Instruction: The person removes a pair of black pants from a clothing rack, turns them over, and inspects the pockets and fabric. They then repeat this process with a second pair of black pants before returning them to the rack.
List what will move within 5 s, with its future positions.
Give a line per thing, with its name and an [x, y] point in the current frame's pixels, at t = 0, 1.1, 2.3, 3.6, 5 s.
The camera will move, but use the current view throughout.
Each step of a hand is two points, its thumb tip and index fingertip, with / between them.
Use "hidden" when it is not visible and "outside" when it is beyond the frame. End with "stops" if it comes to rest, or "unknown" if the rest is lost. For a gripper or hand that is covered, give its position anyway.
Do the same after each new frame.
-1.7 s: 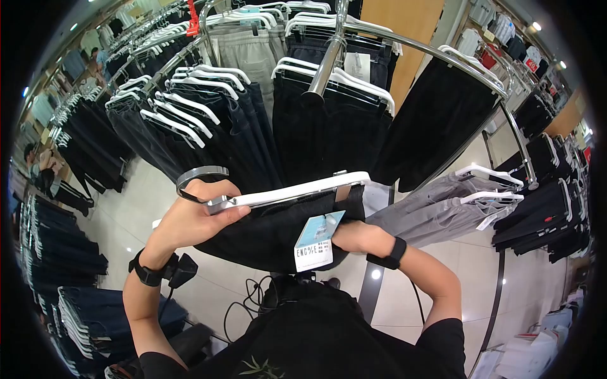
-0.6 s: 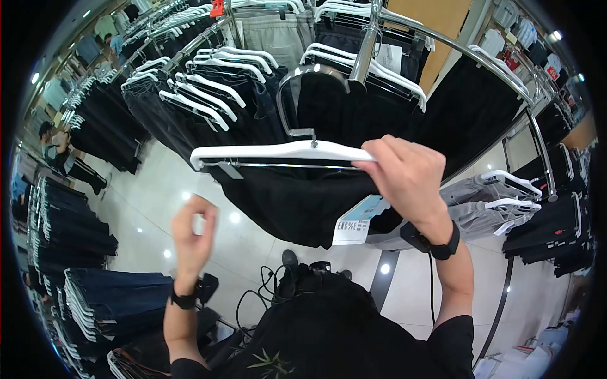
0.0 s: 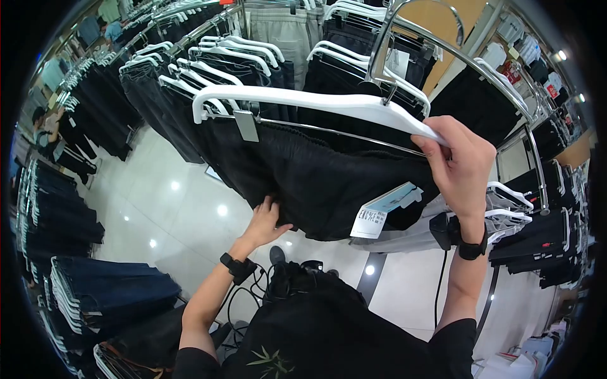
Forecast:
black pants on a white clip hanger: [318, 185] [362, 166] [395, 252] [379, 192] [312, 209]
left hand: [289, 225]/[277, 200] [279, 228]/[279, 213] [233, 257]/[233, 251] [221, 243]/[220, 242] [265, 165]/[240, 127]
right hand: [413, 137]/[425, 128] [533, 130]/[532, 124] unknown

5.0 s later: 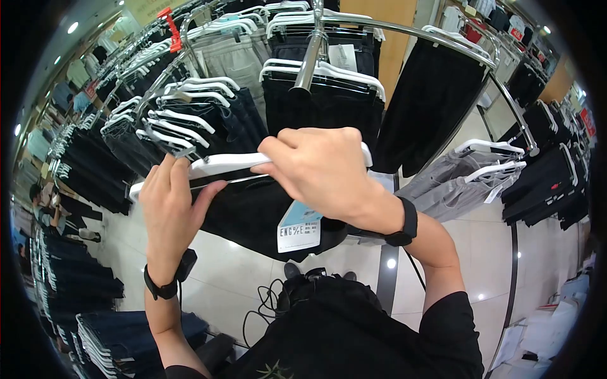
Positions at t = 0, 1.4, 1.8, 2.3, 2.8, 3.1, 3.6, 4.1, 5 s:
black pants on a white clip hanger: [261, 213] [244, 187] [229, 182] [233, 184] [221, 192] [244, 192] [286, 199] [299, 226] [279, 233]
left hand: [219, 186]/[189, 161] [79, 124]/[70, 128] [48, 128]/[48, 134] [52, 138]/[52, 143] [52, 146]/[51, 156] [72, 155]/[69, 173] [190, 186]/[179, 200] [276, 203]/[267, 208] [256, 219]/[258, 212]
right hand: [264, 169]/[277, 160] [347, 247]/[348, 245] [364, 270]/[366, 269] [379, 260]/[377, 261] [376, 299]/[381, 297] [383, 268]/[383, 269] [356, 207]/[348, 194] [306, 180]/[299, 192] [296, 221]/[296, 190]

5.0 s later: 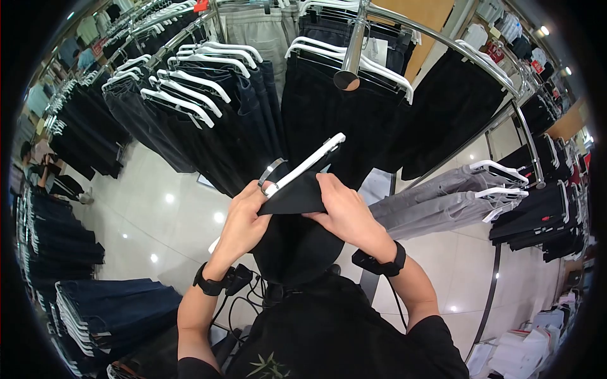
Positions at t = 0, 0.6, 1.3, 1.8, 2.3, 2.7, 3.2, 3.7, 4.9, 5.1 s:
black pants on a white clip hanger: [294, 223] [298, 226] [303, 218] [297, 220] [296, 219] [303, 215] [303, 216] [307, 221] [298, 212] [303, 221]
left hand: [271, 205]/[275, 198] [281, 204]/[273, 210] [270, 192]/[256, 210] [268, 193]/[255, 210] [265, 190]/[252, 206] [261, 186]/[250, 203] [261, 189]/[249, 209] [267, 195]/[256, 209] [257, 194]/[266, 200] [263, 201]/[269, 211]
right hand: [313, 212]/[318, 179] [310, 183]/[300, 201] [347, 186]/[341, 196] [343, 219]/[347, 210] [361, 203]/[357, 202] [357, 199]/[340, 195] [352, 200]/[343, 195] [352, 190]/[337, 194] [345, 222]/[338, 226] [343, 230]/[337, 220]

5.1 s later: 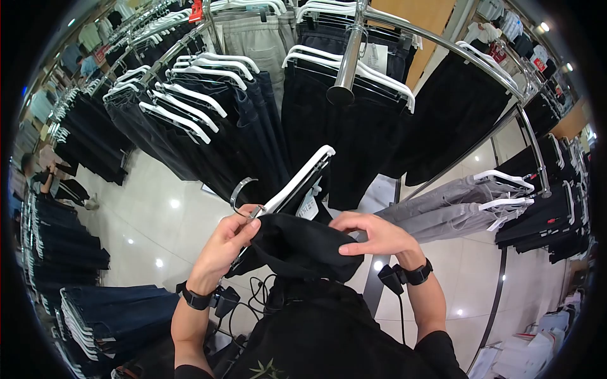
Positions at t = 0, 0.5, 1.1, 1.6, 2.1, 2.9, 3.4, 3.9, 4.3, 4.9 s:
black pants on a white clip hanger: [299, 242] [303, 246] [299, 233] [298, 251] [300, 245] [310, 245] [309, 241] [316, 232] [318, 235] [302, 233]
left hand: [258, 221]/[264, 230] [270, 235]/[271, 233] [260, 220]/[268, 216] [268, 221]/[281, 214] [274, 237]/[278, 222] [275, 242]/[281, 242] [268, 226]/[281, 228] [276, 238]/[286, 238] [278, 237]/[282, 242] [259, 234]/[265, 246]
right hand: [339, 251]/[334, 239] [322, 205]/[309, 211] [349, 201]/[331, 206] [288, 240]/[291, 222] [313, 199]/[303, 202] [329, 187]/[319, 193] [343, 183]/[334, 189] [355, 172]/[340, 181] [356, 176]/[341, 183] [346, 188]/[334, 194]

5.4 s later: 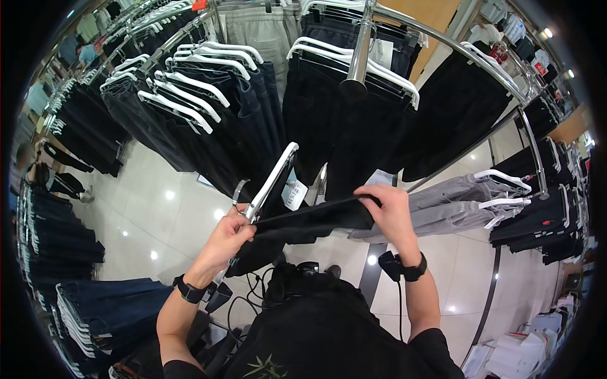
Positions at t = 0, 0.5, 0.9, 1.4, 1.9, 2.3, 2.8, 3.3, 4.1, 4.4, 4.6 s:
black pants on a white clip hanger: [294, 223] [297, 216] [300, 211] [301, 212] [304, 213] [308, 210] [303, 220] [298, 212] [295, 221] [311, 197] [345, 168]
left hand: [255, 228]/[251, 237] [257, 225]/[260, 230] [256, 223]/[258, 233] [260, 226]/[258, 236] [265, 222]/[267, 233] [277, 219]/[275, 234] [267, 211]/[255, 222] [282, 212]/[261, 220] [202, 218]/[211, 189] [270, 233]/[270, 215] [267, 225]/[265, 218]
right hand: [360, 198]/[361, 193] [355, 184]/[351, 179] [359, 195]/[361, 190] [353, 199]/[360, 198] [362, 194]/[370, 174] [313, 216]/[309, 202] [371, 190]/[380, 200] [353, 201]/[359, 196] [337, 177]/[351, 160] [388, 120]/[399, 111] [482, 81]/[481, 76]

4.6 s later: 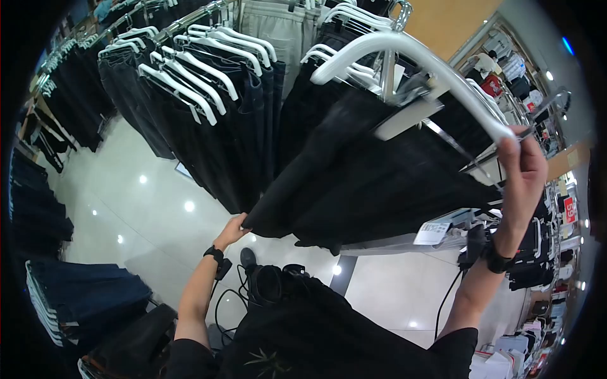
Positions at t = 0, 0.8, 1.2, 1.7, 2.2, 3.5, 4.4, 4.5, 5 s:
black pants on a white clip hanger: [351, 185] [441, 208] [423, 195] [336, 219] [312, 208] [320, 228] [330, 253] [326, 252] [325, 245]
left hand: [251, 228]/[249, 220] [225, 244]/[227, 239] [226, 245]/[220, 242] [225, 244]/[218, 237] [262, 206]/[259, 194] [298, 208]/[296, 201] [338, 201]/[335, 222] [331, 207]/[323, 216] [293, 219]/[295, 225]

